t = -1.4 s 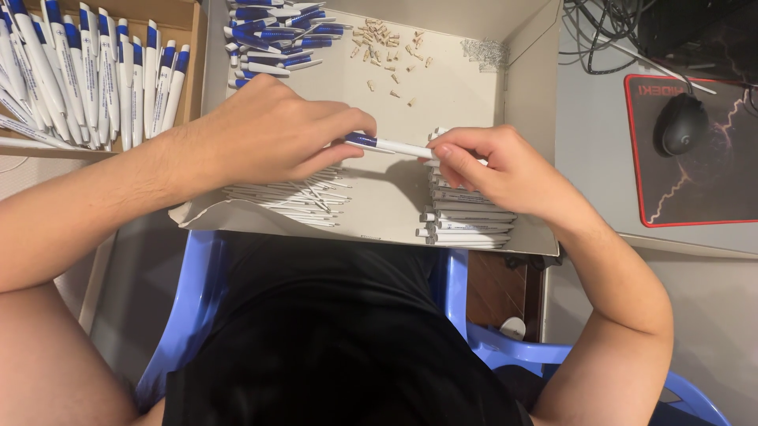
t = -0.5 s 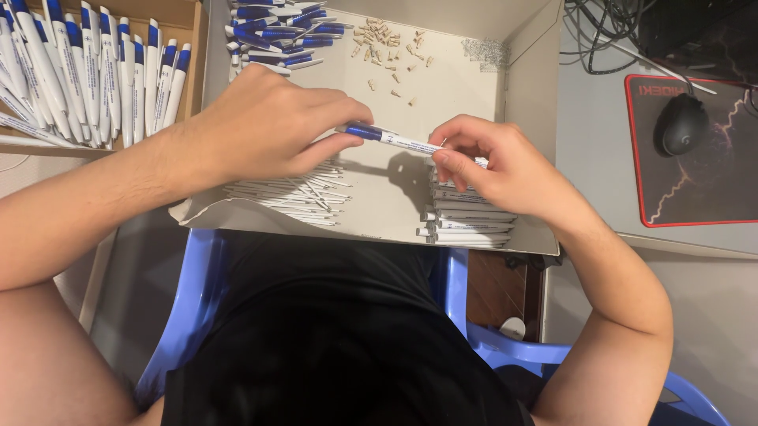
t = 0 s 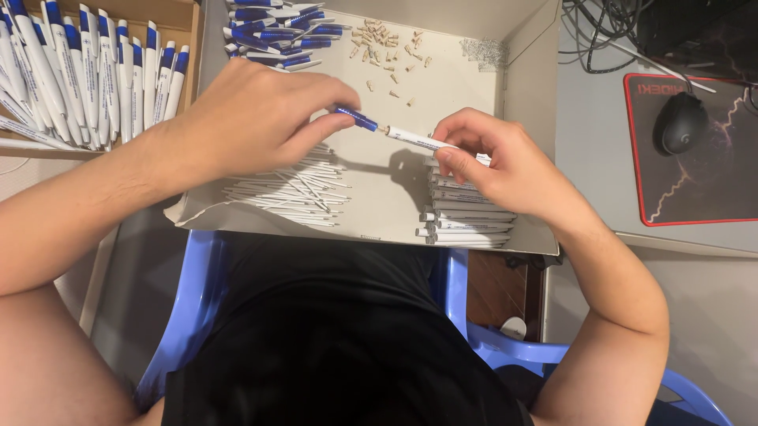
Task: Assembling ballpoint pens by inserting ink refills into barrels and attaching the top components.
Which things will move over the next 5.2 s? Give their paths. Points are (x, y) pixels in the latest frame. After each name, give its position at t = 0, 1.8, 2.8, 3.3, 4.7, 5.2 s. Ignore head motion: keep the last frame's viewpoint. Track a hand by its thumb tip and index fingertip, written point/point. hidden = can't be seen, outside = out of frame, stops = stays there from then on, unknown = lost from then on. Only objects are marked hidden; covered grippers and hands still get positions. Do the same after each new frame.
white printed pen barrel: (434, 144) (451, 103) (475, 121) (478, 132) (486, 144) (483, 178)
small beige click piece: (383, 129) (409, 73) hidden hidden hidden hidden
small metal spring: hidden hidden hidden hidden (418, 144) (389, 179)
left hand: (345, 115)/(347, 112) (338, 64)/(336, 33) unknown
right hand: (440, 154)/(440, 151) (462, 120)/(460, 121) (490, 139)/(477, 129) (490, 141)/(480, 137) (501, 150)/(491, 146) (498, 180)/(487, 173)

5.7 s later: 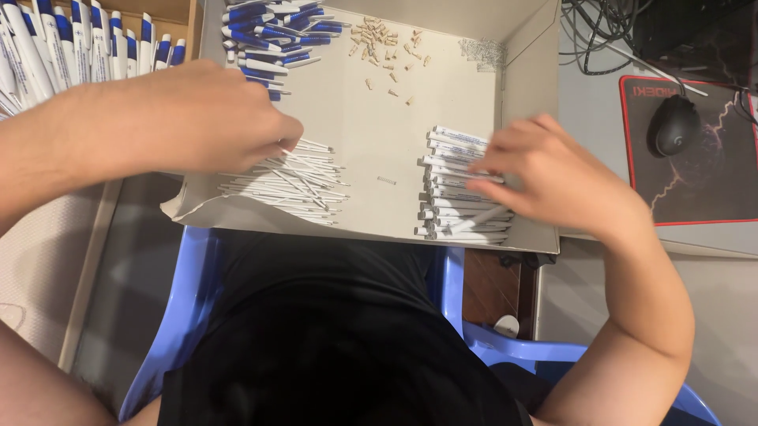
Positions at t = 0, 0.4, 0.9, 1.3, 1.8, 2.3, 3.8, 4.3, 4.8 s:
white and blue ballpoint pen: hidden (158, 94) (158, 94) (158, 94) (158, 96) (172, 99) hidden (397, 137) (401, 140)
left hand: (266, 135)/(236, 148) (239, 164)/(217, 170) (205, 41)/(203, 41) unknown
right hand: (469, 192)/(475, 180) (389, 205)/(406, 184) (404, 145)/(420, 153) (500, 31)/(512, 28) (492, 106)/(489, 113) (478, 111)/(479, 118) (499, 76)/(486, 83) (430, 148)/(418, 146) (429, 155)/(421, 148)

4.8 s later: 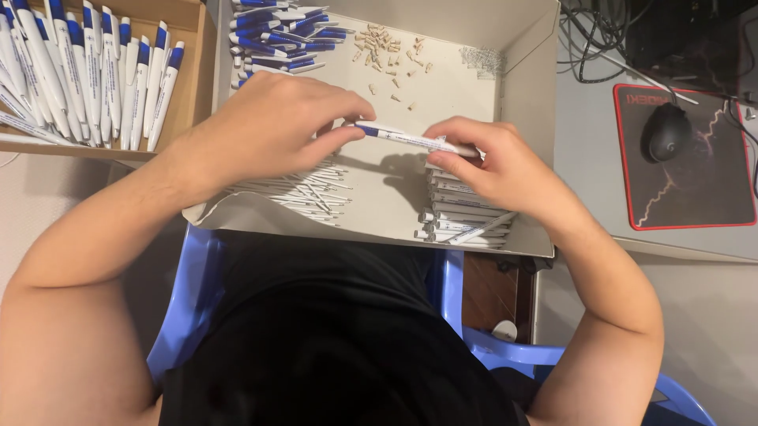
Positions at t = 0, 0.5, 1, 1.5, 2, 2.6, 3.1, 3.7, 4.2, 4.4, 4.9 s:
left hand: (358, 135)/(364, 127) (360, 147)/(367, 128) (359, 128)/(352, 129) (366, 144)/(343, 135) (365, 142)/(334, 144) (362, 143)/(335, 143) (361, 144)/(341, 143) stops
right hand: (431, 156)/(424, 149) (442, 143)/(438, 172) (440, 148)/(445, 178) (440, 153)/(451, 179) (444, 142)/(437, 169) (442, 149)/(439, 166) (442, 153)/(432, 158) (444, 150)/(433, 160) (441, 153)/(437, 165) (435, 161)/(433, 153) (439, 156)/(430, 153)

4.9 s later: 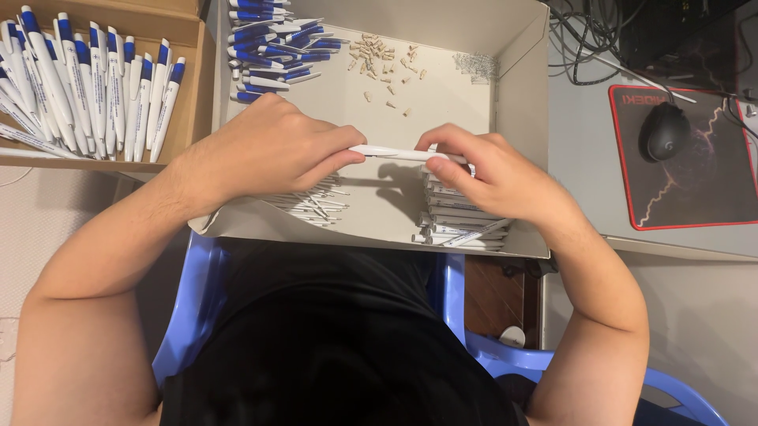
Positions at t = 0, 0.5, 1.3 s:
left hand: (355, 154)/(338, 153) (356, 155)/(344, 152) (357, 150)/(356, 146)

